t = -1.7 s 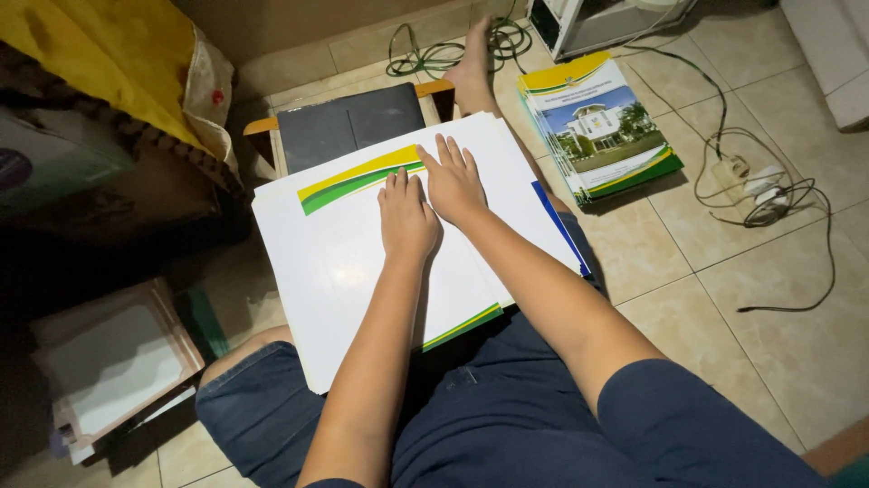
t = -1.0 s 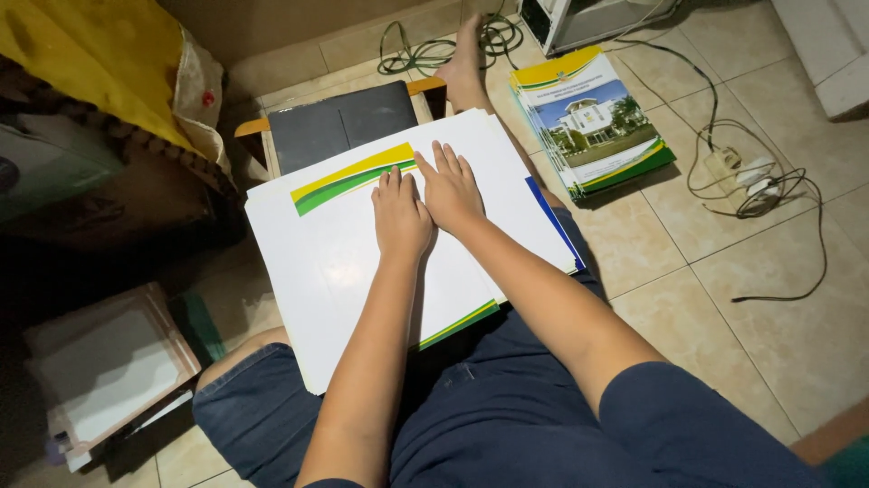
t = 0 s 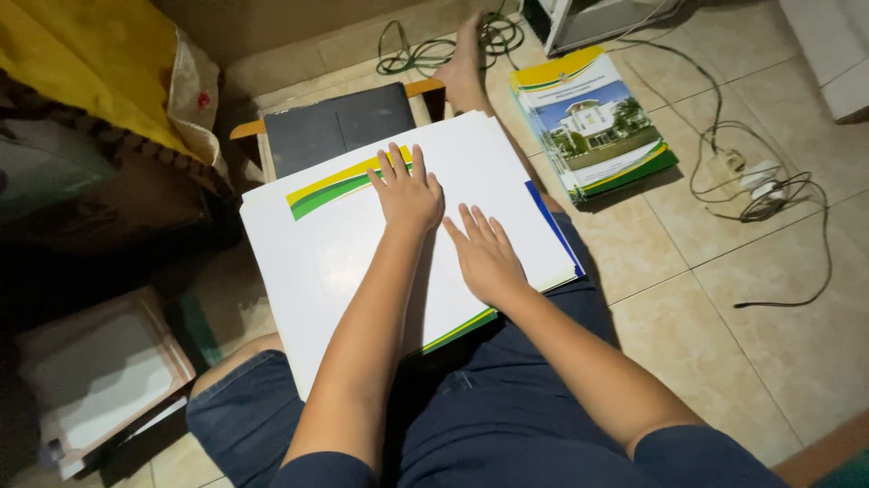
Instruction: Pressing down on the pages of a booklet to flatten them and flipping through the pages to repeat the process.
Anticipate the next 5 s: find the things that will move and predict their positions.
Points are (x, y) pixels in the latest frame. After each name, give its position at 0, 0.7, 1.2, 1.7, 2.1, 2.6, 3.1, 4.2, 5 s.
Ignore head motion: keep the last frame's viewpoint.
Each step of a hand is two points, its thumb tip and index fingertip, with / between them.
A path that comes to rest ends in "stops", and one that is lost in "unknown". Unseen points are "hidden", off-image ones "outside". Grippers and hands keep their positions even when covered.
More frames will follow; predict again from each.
left hand: (430, 177)/(416, 151) (422, 207)/(418, 177) (416, 205)/(412, 180) (419, 207)/(414, 181) (417, 206)/(413, 186) (419, 209)/(413, 189) (422, 166)/(407, 142) (414, 215)/(399, 181) (428, 187)/(419, 161)
right hand: (463, 246)/(446, 222) (463, 245)/(446, 224) (439, 209)/(424, 189) (435, 196)/(410, 174) (454, 238)/(431, 211) (427, 178)/(409, 154) (484, 283)/(466, 255) (458, 291)/(454, 255) (464, 289)/(466, 251)

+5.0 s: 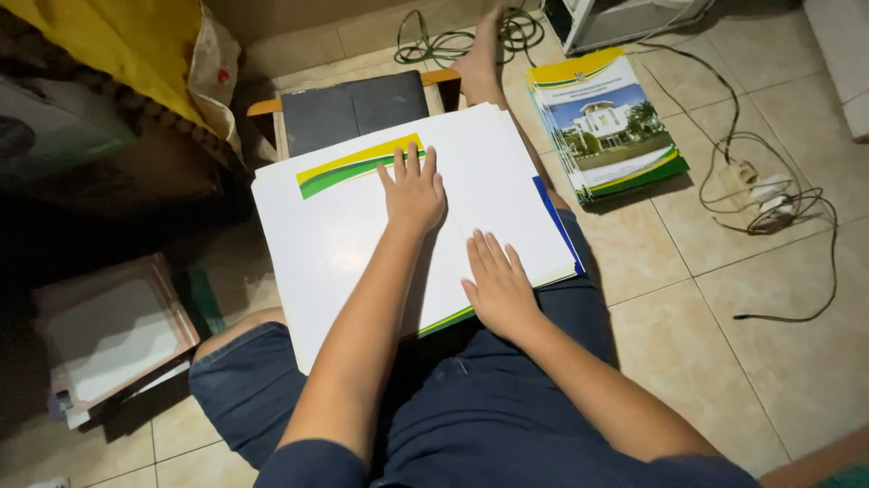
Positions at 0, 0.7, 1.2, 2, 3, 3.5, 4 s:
folder with yellow-green trim and building photo: (386, 240) (386, 240) (403, 179) (434, 229) (601, 127) stops
left hand: (437, 178)/(430, 152) (429, 248)/(433, 222) (422, 270)/(434, 251) (446, 264)/(454, 302) (422, 239)/(429, 232) stops
right hand: (464, 279)/(469, 242) (459, 275)/(471, 232) (478, 234)/(476, 219) (523, 267)/(516, 268) (613, 177)/(619, 179) (597, 202)/(596, 197) (530, 239)/(553, 227)

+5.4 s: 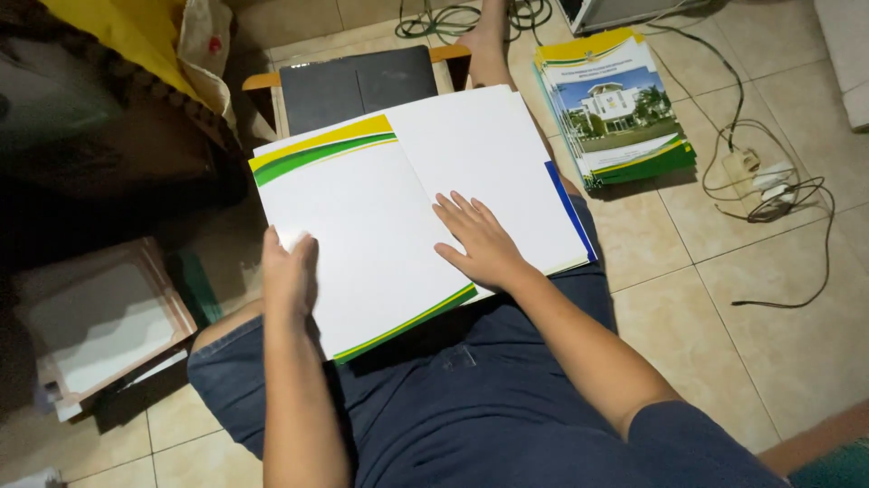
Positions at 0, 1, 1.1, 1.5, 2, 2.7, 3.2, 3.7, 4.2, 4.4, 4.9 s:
left hand: (314, 234)/(289, 217) (423, 173)/(410, 143) (420, 173)/(407, 143) (418, 172)/(406, 144) (414, 174)/(405, 145) (409, 176)/(405, 145) stops
right hand: (433, 248)/(432, 209) (448, 230)/(439, 206) (441, 231)/(442, 199) (445, 244)/(445, 210) (433, 218)/(433, 188) (433, 212)/(426, 183) (424, 190)/(415, 162) (428, 198)/(422, 168) (436, 210)/(431, 182) (428, 185)/(418, 158) (439, 192)/(426, 169)

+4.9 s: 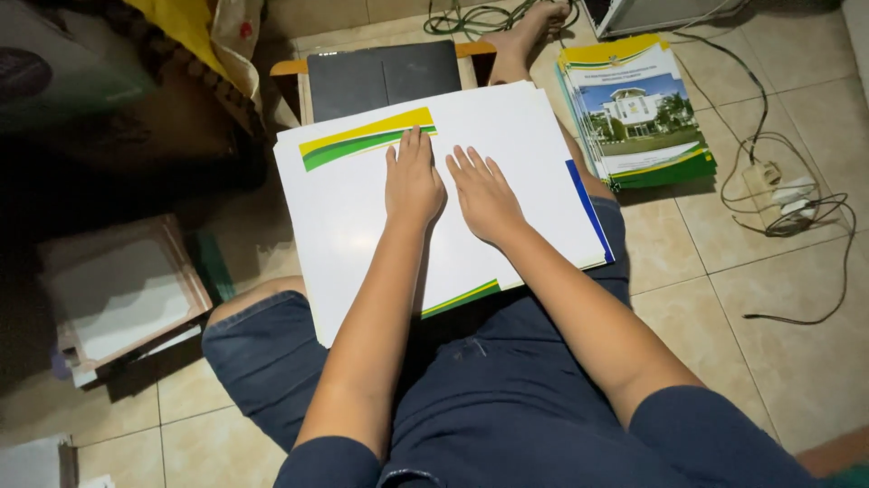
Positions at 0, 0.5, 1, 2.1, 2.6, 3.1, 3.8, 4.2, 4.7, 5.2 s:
left hand: (428, 164)/(426, 135) (427, 163)/(423, 134) (430, 162)/(424, 134) (426, 160)/(421, 135) (437, 169)/(428, 140) (442, 140)/(432, 114) (448, 162)/(438, 130) (453, 156)/(444, 127) (443, 134)/(437, 108) (444, 172)/(436, 143)
right hand: (460, 182)/(448, 159) (440, 128)/(427, 107) (452, 183)/(435, 152) (432, 152)/(435, 122) (454, 203)/(456, 170) (475, 231)/(467, 199) (466, 194)/(457, 167) (477, 242)/(461, 211) (494, 265)/(468, 229) (470, 195)/(455, 163)

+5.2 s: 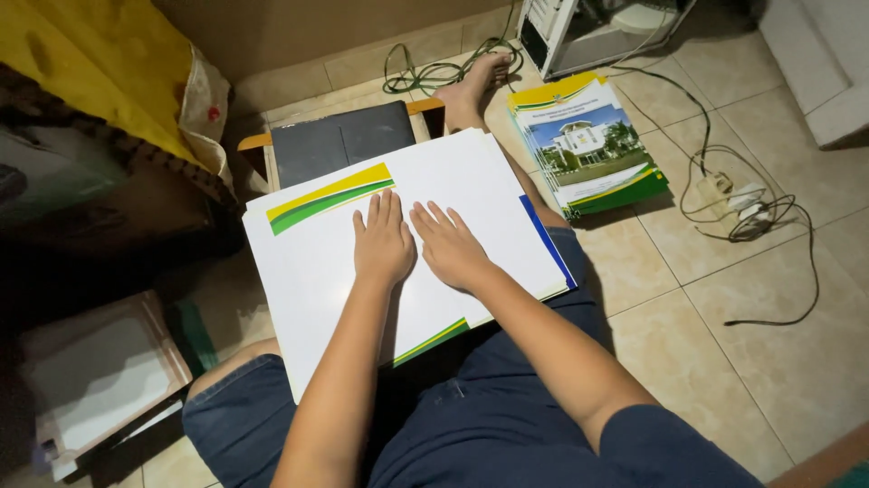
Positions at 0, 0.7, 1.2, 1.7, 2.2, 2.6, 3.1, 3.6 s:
left hand: (403, 224)/(395, 197) (399, 227)/(385, 198) (398, 225)/(386, 199) (391, 225)/(383, 198) (391, 217)/(383, 198) (392, 195)/(381, 171) (401, 235)/(379, 212) (375, 224)/(356, 195)
right hand: (428, 244)/(411, 215) (399, 196)/(389, 170) (419, 251)/(405, 225) (413, 253)/(403, 225) (396, 212)/(390, 184) (426, 277)/(422, 244) (401, 231)/(397, 201) (427, 278)/(418, 241)

